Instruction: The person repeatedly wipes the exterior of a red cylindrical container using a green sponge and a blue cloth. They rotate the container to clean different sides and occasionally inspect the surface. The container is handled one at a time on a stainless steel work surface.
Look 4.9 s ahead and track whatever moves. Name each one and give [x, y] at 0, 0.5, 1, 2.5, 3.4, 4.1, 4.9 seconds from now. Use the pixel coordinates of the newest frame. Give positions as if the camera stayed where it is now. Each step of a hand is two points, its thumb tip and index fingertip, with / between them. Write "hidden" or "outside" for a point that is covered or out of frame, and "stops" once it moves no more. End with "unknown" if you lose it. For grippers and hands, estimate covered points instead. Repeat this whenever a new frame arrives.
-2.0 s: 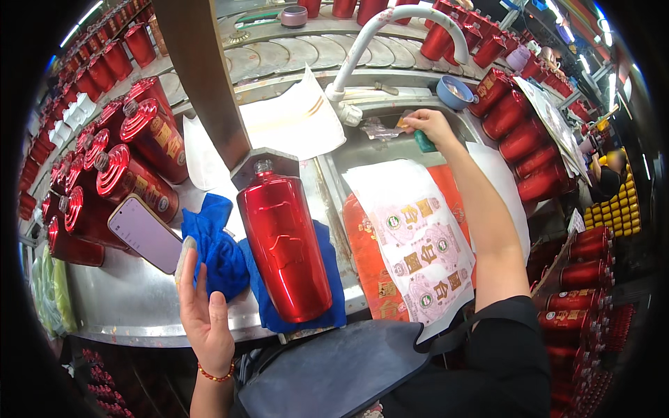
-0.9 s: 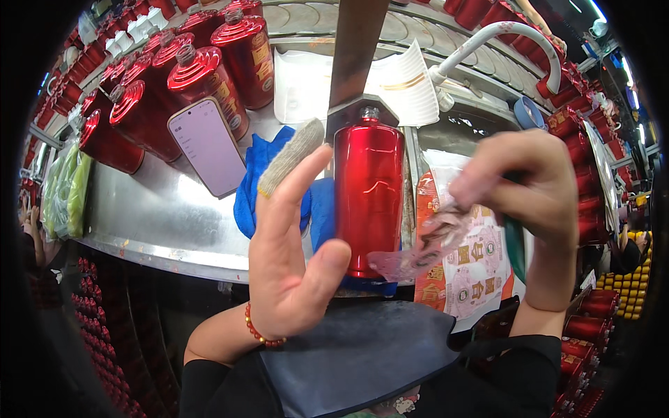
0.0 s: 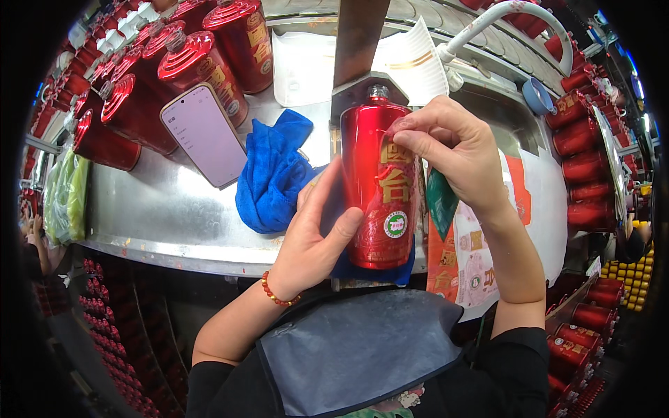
clear decal with gold characters: [395, 185] [389, 184] [387, 184] [382, 178] [381, 179] stops
green squeegee: [440, 201] [437, 200] [440, 197] [436, 202] [436, 199] [436, 193] [444, 226]
left hand: [359, 214]/[336, 161] [355, 216]/[333, 163] [392, 239]/[342, 160] [374, 127]/[360, 97] [371, 115]/[365, 99] [370, 106]/[368, 98] [351, 143]/[344, 111]
right hand: [402, 138]/[397, 129] [399, 137]/[391, 128] [397, 135]/[393, 126] [397, 129]/[392, 104] [396, 129]/[388, 107] [395, 117]/[385, 111] [407, 157]/[396, 138]

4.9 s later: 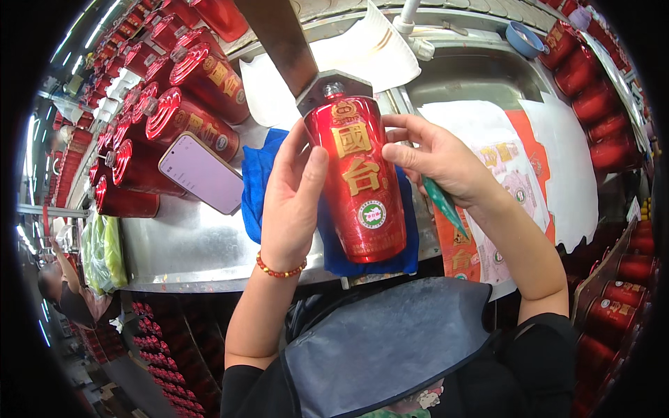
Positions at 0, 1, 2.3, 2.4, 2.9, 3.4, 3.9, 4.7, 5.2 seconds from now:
clear decal with gold characters: [360, 172] [364, 165] [361, 167] [360, 167] [361, 173] [372, 169] [390, 163] [384, 172] [369, 185]
green squeegee: [443, 204] [444, 268] [460, 217] [459, 176] [448, 162] [451, 161] [396, 284] [385, 68] [367, 119]
left hand: [319, 147]/[314, 118] [345, 217]/[326, 170] [343, 212]/[333, 165] [349, 223]/[321, 170] [367, 236]/[321, 174] [388, 261]/[319, 170] [389, 242]/[322, 163] [380, 246]/[326, 169] [384, 266]/[327, 171]
right hand: [379, 144]/[375, 127] [389, 237]/[391, 160] [428, 150]/[408, 152] [463, 123]/[429, 132] [445, 165]/[440, 145] [450, 179]/[441, 151] [421, 288]/[390, 276] [383, 89]/[377, 70] [365, 138]/[355, 116]

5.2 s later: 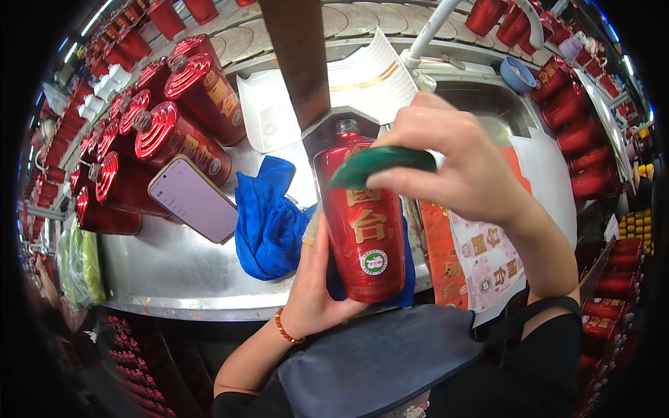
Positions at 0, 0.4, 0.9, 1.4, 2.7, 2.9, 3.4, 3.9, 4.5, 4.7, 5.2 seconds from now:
clear decal with gold characters: [368, 222] [365, 222] [369, 219] [370, 218] [373, 218] [377, 217] [370, 219] [377, 212] [382, 210] [378, 210] [370, 202]
green squeegee: [382, 164] [431, 124] [438, 145] [443, 146] [388, 151] [383, 168] [396, 215] [380, 273] [390, 266] [403, 272] [419, 249]
left hand: [379, 298]/[328, 207] [342, 189]/[312, 144] [338, 166]/[327, 136] [335, 167]/[327, 131] [375, 268]/[309, 173] [396, 312]/[327, 185] [385, 296]/[320, 190] [383, 283]/[322, 195] [387, 279]/[325, 194] [386, 279]/[321, 192] [379, 280]/[318, 195]
right hand: [378, 184]/[370, 160] [430, 134]/[429, 113] [436, 153]/[434, 133] [442, 152]/[440, 137] [385, 180]/[373, 155] [384, 173]/[370, 148] [420, 215]/[406, 201] [417, 271]/[382, 261] [414, 289]/[385, 274] [416, 299]/[393, 282] [429, 235]/[432, 216]

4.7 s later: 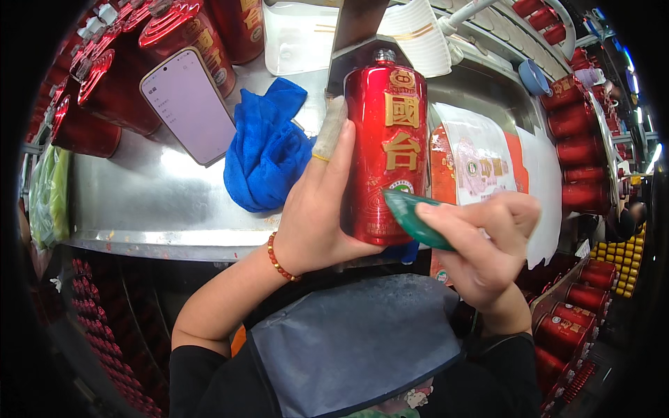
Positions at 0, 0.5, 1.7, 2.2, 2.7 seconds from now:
clear decal with gold characters: [401, 149] [387, 143] [423, 158] [422, 151] [419, 149]
green squeegee: [420, 218] [432, 202] [399, 231] [430, 226] [448, 180]
left hand: [389, 231]/[350, 113] [378, 232]/[335, 123] [389, 225]/[359, 134] [387, 231]/[350, 134] [402, 254]/[355, 121]
right hand: [426, 253]/[413, 226] [446, 188]/[449, 171] [424, 252]/[404, 229] [438, 211]/[442, 188] [438, 199]/[439, 177]

